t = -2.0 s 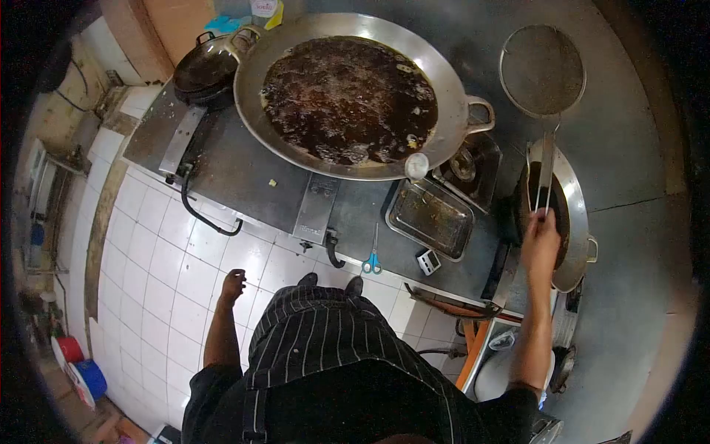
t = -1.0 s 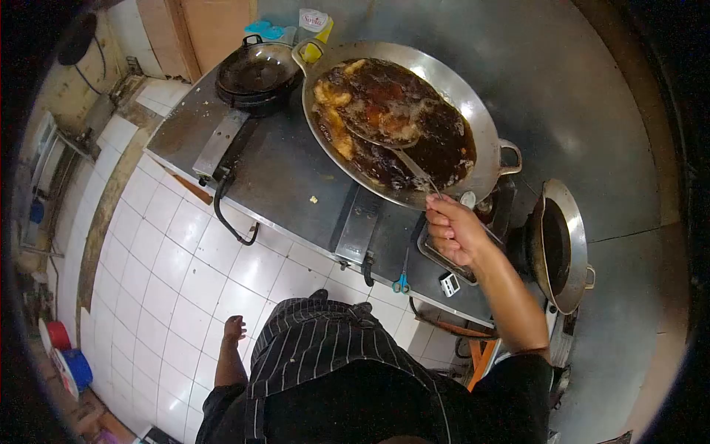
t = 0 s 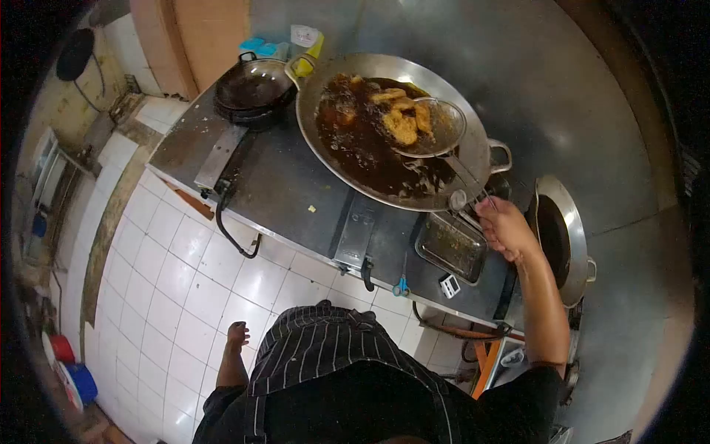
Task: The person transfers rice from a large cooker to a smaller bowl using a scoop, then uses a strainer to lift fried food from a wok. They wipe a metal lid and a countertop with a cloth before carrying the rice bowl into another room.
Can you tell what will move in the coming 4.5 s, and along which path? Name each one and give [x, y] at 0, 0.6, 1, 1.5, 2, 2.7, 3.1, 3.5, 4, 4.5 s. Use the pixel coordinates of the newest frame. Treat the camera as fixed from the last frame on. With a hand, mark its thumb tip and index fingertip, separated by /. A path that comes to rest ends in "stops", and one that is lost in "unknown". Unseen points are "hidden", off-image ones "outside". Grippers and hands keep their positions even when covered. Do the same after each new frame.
wire mesh strainer with long handle: [430, 127] [467, 124] [466, 122] [404, 137] [423, 122] [490, 132] [527, 170] [537, 180] hidden hidden
left hand: [243, 324]/[244, 323] [244, 320]/[245, 319] [244, 320]/[245, 320] [252, 323]/[254, 323] [334, 275]/[331, 276] [346, 270]/[347, 280] [342, 268]/[348, 283] [349, 273]/[348, 278] [349, 273]/[347, 277] [340, 270]/[347, 278]
right hand: [482, 209]/[485, 213] [518, 214]/[525, 219] [511, 204]/[517, 205] [442, 197]/[450, 200] [466, 180]/[474, 190] [519, 219]/[521, 219] [528, 239]/[522, 236] [534, 248]/[527, 244] [540, 273]/[537, 268] [495, 273]/[496, 272]

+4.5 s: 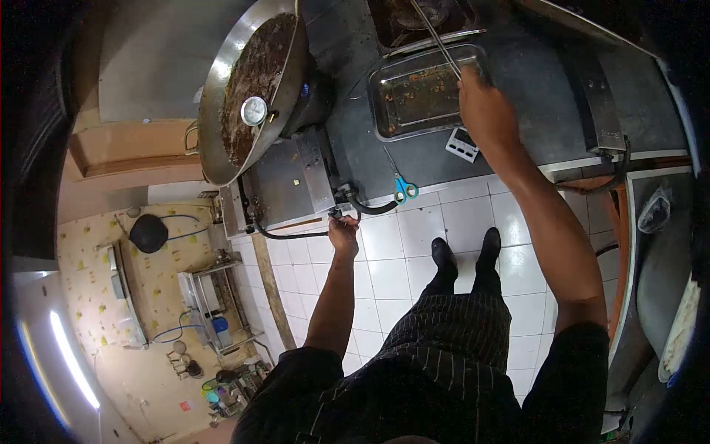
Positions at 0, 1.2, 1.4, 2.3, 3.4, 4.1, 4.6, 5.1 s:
left hand: [330, 217]/[342, 219] [333, 216]/[341, 215] [334, 216]/[341, 215] [334, 216]/[341, 215] [355, 219]/[368, 223] [640, 267]/[626, 274] unknown
right hand: [462, 86]/[467, 81] [450, 86]/[455, 91] [449, 84]/[453, 89] [468, 98]/[475, 98] [518, 332]/[518, 329] unknown

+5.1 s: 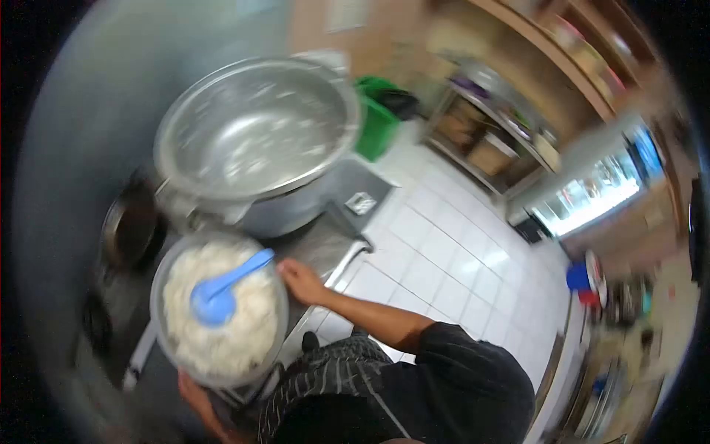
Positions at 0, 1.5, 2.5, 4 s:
grey bowl of white rice with blue scoop: [220, 309] [388, 209] [388, 209] hidden
large round metal lid: hidden [519, 113] [523, 96] [603, 353]
green cloth with dark trim: hidden [523, 111] hidden [593, 361]
left hand: [184, 373]/[182, 366] [430, 155]/[428, 163] [512, 224]/[511, 229] [611, 344]/[614, 344]
right hand: [282, 270]/[283, 273] [504, 203]/[503, 207] [511, 104]/[509, 105] [600, 363]/[595, 365]

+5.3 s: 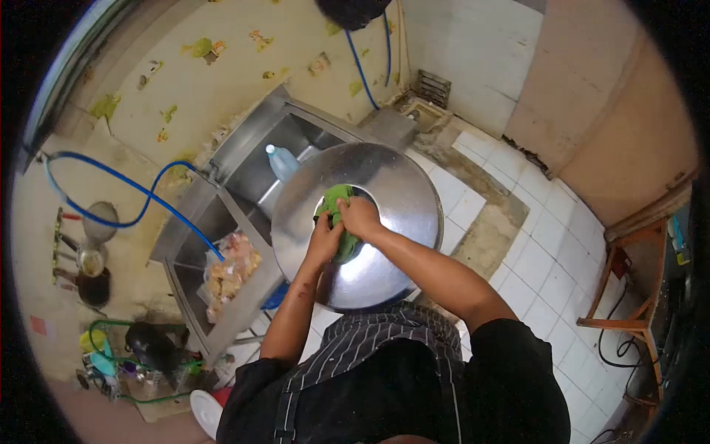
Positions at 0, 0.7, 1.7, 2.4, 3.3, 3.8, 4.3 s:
large round metal lid: [357, 225] [326, 201] [317, 194] hidden hidden hidden hidden
green cloth with dark trim: [338, 218] [306, 193] [421, 199] [427, 393] outside [629, 422] hidden
left hand: [344, 219]/[337, 211] [310, 192]/[311, 192] [300, 180]/[303, 183] [388, 208]/[391, 200] outside [628, 378]/[627, 375] [633, 374]/[631, 371]
right hand: [341, 202]/[350, 211] [308, 179]/[314, 182] [440, 197]/[441, 199] [428, 399]/[432, 403] outside [630, 420]/[630, 419] unknown

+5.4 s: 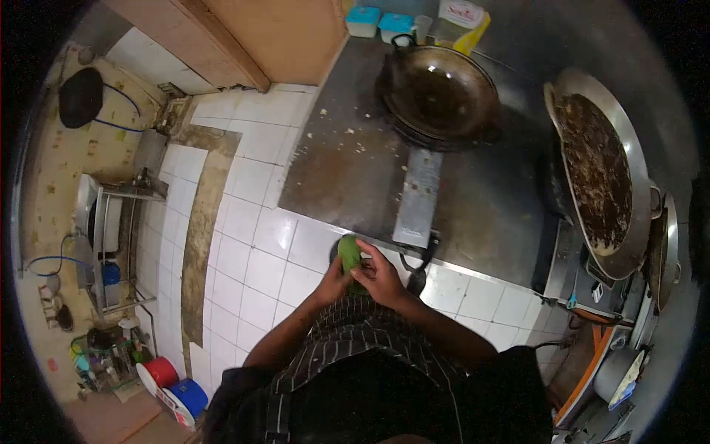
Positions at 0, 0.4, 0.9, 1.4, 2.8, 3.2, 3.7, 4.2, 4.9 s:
green cloth with dark trim: [348, 254] [306, 134] [310, 154] [368, 181] [415, 211] [331, 233] [327, 199] [355, 224] [409, 234]
gas burner with long steel arm: [419, 186] [419, 186] [419, 186] [419, 186] [460, 202] [456, 201] [444, 197] [386, 169] [405, 180]
small dark wok with black handles: [440, 92] [440, 92] [440, 92] [440, 92] [449, 117] [448, 114] [449, 111] [433, 93] [447, 107]
left hand: [358, 274]/[352, 250] [312, 138]/[308, 121] [308, 152]/[306, 133] [388, 195]/[402, 188] [415, 229]/[427, 228] [331, 213]/[339, 214] [324, 213]/[334, 209] [347, 216]/[364, 207] [381, 215]/[384, 196]
right hand: [362, 273]/[364, 251] [369, 315]/[379, 306] [342, 317]/[349, 313] [314, 327]/[323, 324] [451, 249]/[475, 224] [450, 249]/[472, 222] [433, 247]/[458, 224] [351, 238]/[383, 226] [414, 253]/[411, 245]

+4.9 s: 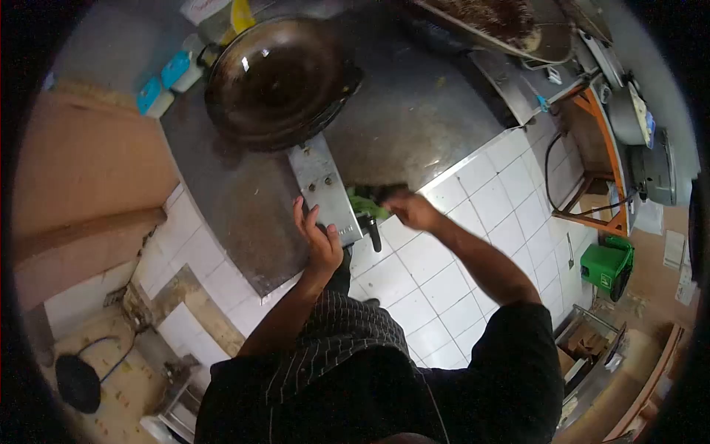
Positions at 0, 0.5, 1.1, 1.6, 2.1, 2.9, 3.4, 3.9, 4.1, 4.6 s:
green cloth with dark trim: [372, 202] [482, 254] [574, 136] [629, 172] [644, 173] [645, 265] [639, 288] [636, 297] [634, 303] [619, 313]
purple cloth: hidden hidden hidden hidden hidden [626, 336] [626, 336] [621, 337] [622, 327] [620, 287]
gas burner with long steel arm: [317, 180] [339, 179] stops
left hand: [334, 224]/[318, 208] [478, 264]/[482, 244] [575, 136]/[570, 126] [631, 169]/[628, 165] [640, 172]/[643, 165] [641, 258]/[638, 262] [641, 286]/[638, 289] [640, 293]/[638, 292] [637, 300]/[636, 297] [621, 309]/[622, 305]
right hand: [392, 211]/[383, 208] [498, 255]/[489, 253] [574, 196]/[572, 195] [628, 175]/[624, 174] [647, 175]/[644, 178] [653, 275]/[651, 277] [625, 319]/[624, 320] [621, 334]/[620, 337] [628, 332]/[628, 334] [628, 282]/[624, 281]

